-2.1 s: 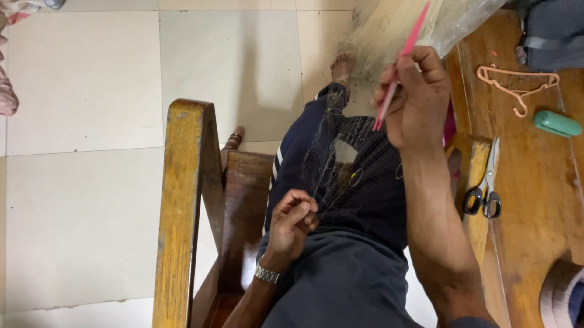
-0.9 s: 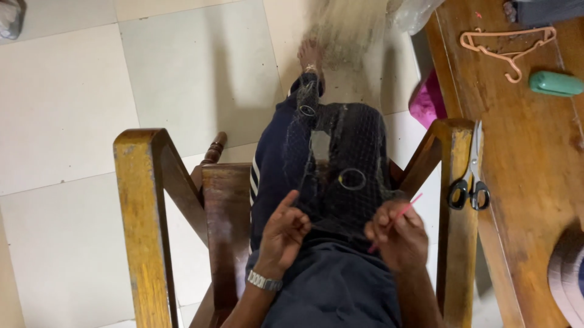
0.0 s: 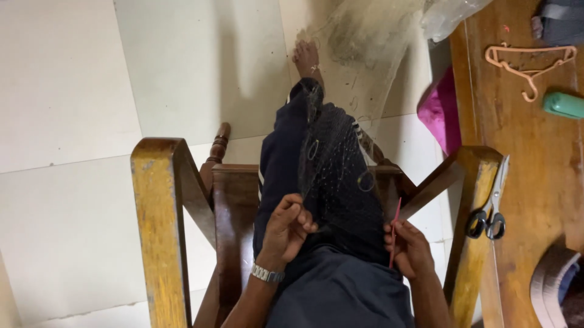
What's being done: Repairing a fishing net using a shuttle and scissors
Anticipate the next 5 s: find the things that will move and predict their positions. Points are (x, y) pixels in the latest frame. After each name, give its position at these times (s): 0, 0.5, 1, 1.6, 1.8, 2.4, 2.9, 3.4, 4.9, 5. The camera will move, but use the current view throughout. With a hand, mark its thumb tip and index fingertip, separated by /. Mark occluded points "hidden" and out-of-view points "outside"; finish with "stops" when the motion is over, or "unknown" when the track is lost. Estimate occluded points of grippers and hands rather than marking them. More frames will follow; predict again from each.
pink netting shuttle: (394, 233) (399, 232) (284, 223) (243, 206) (235, 204) (288, 205) (338, 251) (468, 314) outside outside
translucent fishing net: (338, 164) (340, 153) (332, 151) (331, 159) (326, 158) (364, 170) (403, 188) (386, 187) (383, 182) (383, 183)
left hand: (299, 208)/(300, 201) (311, 221)/(315, 210) (309, 214)/(324, 208) (268, 196)/(281, 184) (263, 195)/(277, 185) (313, 201)/(323, 191) (364, 253)/(368, 227) (351, 230)/(348, 213) (359, 227)/(361, 233) (361, 234)/(362, 232)
right hand: (394, 224)/(393, 224) (396, 238)/(395, 237) (347, 204)/(351, 199) (385, 208)/(385, 201) (371, 215)/(366, 207) (402, 213)/(391, 224) (348, 254)/(340, 243) (469, 316)/(442, 310) (345, 321)/(348, 321) (348, 322)/(346, 319)

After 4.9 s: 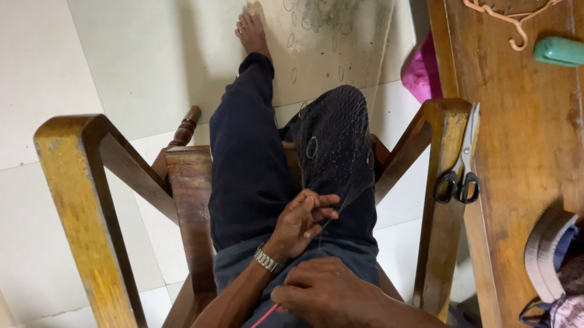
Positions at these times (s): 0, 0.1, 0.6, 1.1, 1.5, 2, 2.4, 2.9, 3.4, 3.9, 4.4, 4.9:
pink netting shuttle: (272, 310) (272, 309) (274, 326) (261, 327) (252, 327) outside (292, 299) (349, 212) (325, 230) (320, 233) (326, 245) (323, 253)
translucent fishing net: (338, 146) (339, 146) (333, 142) (332, 142) (331, 143) (323, 145) (331, 149) (335, 146) (330, 141) stops
left hand: (313, 198)/(316, 204) (317, 205)/(318, 203) (324, 187)/(335, 192) (327, 182)/(337, 169) (304, 176)/(308, 176) (307, 196)/(306, 188) (315, 224)/(317, 190) (310, 207)/(307, 158) (300, 190)/(285, 147) (301, 186)/(286, 146) (308, 184)/(295, 147) (316, 180)/(299, 150)
right hand: (277, 299)/(279, 299) (284, 300)/(279, 298) (276, 327)/(267, 315) outside/(249, 324) (256, 325)/(247, 321) (256, 311)/(243, 313) (305, 289)/(292, 283) (357, 221)/(351, 211) (336, 236)/(329, 226) (330, 237)/(323, 229) (336, 248)/(328, 243) (336, 256)/(326, 246)

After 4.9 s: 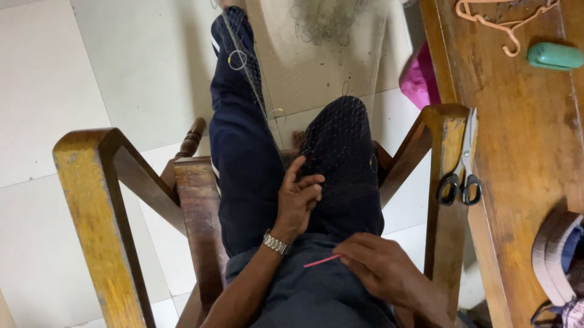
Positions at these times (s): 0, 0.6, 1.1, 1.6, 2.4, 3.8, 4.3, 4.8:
pink netting shuttle: (330, 259) (304, 285) (294, 291) (288, 297) (274, 310) (332, 178) (326, 175) (303, 202)
translucent fishing net: (336, 146) (330, 147) (331, 147) (333, 145) (326, 150) (325, 145) (325, 141) (328, 141)
left hand: (320, 188)/(303, 158) (309, 196)/(284, 169) (314, 184)/(314, 182) (319, 181)/(321, 180) (309, 190)/(310, 189) (311, 193)/(313, 187) (306, 191)/(312, 185) (312, 193)/(313, 188)
right hand: (343, 261)/(333, 252) (313, 280)/(307, 274) (303, 284)/(297, 277) (297, 291)/(292, 284) (291, 296)/(279, 291) (344, 171)/(337, 177) (337, 168)/(336, 173) (321, 189)/(305, 188)

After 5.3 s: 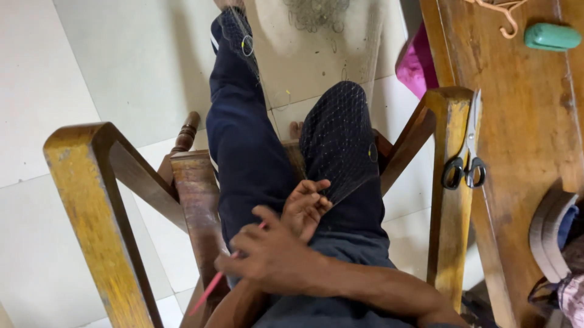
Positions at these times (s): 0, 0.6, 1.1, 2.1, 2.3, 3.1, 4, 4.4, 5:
pink netting shuttle: (222, 273) (194, 238) (189, 243) (190, 252) (191, 252) (343, 181) (303, 178) (328, 177) (319, 171)
translucent fishing net: (339, 137) (338, 139) (339, 139) (339, 137) (338, 137) (334, 134) (331, 132) (327, 130) (324, 124)
left hand: (319, 195)/(314, 191) (331, 195)/(330, 189) (323, 189)/(323, 186) (317, 187)/(318, 184) (316, 187)/(319, 184) (315, 190)/(316, 189) (325, 186)/(324, 188) (326, 189)/(325, 190) (325, 191)/(325, 192)
right hand: (238, 256)/(226, 261) (212, 225)/(211, 232) (213, 223)/(195, 229) (207, 242)/(199, 241) (209, 240)/(201, 240) (355, 181)/(347, 175) (309, 178)/(307, 174) (342, 165)/(331, 170) (320, 163)/(309, 175)

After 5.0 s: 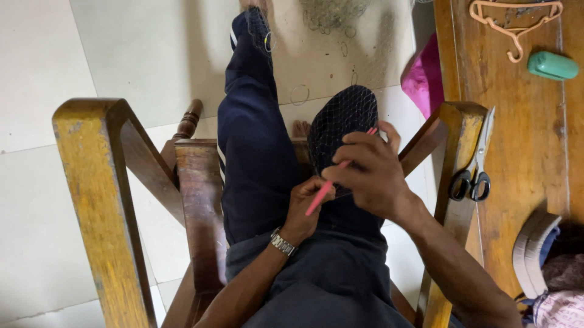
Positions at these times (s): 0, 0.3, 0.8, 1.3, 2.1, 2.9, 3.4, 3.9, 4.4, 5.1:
pink netting shuttle: (339, 170) (362, 155) (363, 155) (345, 168) (295, 319) (211, 294) (199, 280) (218, 317) (211, 302) (207, 296)
translucent fishing net: (339, 125) (340, 131) (341, 132) (341, 121) (347, 142) (349, 144) (349, 143) (352, 143) (351, 140) (348, 138)
left hand: (334, 191)/(334, 192) (334, 191)/(333, 192) (334, 192)/(333, 192) (336, 196)/(335, 195) (333, 199)/(330, 200) (330, 215)/(330, 210) (323, 209)/(330, 204) (328, 194)/(331, 203) (337, 178)/(340, 182) (321, 173)/(321, 183)
right hand: (343, 163)/(329, 173) (360, 155)/(349, 161) (360, 157)/(349, 159) (345, 171)/(339, 176) (294, 296)/(287, 296) (223, 267)/(200, 277) (220, 264)/(203, 265) (241, 303)/(212, 301) (226, 287)/(213, 283) (224, 281)/(213, 276)

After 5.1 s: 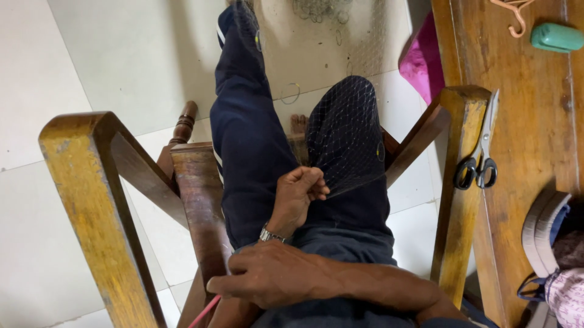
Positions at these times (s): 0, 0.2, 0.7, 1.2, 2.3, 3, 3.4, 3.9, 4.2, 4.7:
pink netting shuttle: (211, 306) (213, 296) (213, 300) (208, 287) (218, 323) (207, 317) (199, 299) (195, 298) (194, 295) (306, 159)
translucent fishing net: (345, 132) (346, 133) (348, 134) (347, 135) (348, 137) (350, 136) (350, 138) (350, 138) (351, 137) (350, 118)
left hand: (319, 170)/(320, 179) (318, 172)/(317, 181) (322, 184)/(323, 179) (333, 195)/(328, 175) (330, 199)/(327, 186) (319, 184)/(323, 189) (324, 195)/(323, 186) (324, 198)/(321, 187) (319, 190)/(320, 186) (322, 184)/(314, 188)
right hand: (227, 290)/(215, 286) (227, 284)/(214, 276) (226, 282)/(211, 280) (229, 265)/(208, 265) (237, 307)/(218, 306) (227, 296)/(215, 300) (213, 284)/(201, 283) (209, 281)/(199, 282) (211, 273)/(198, 280) (333, 181)/(318, 172)

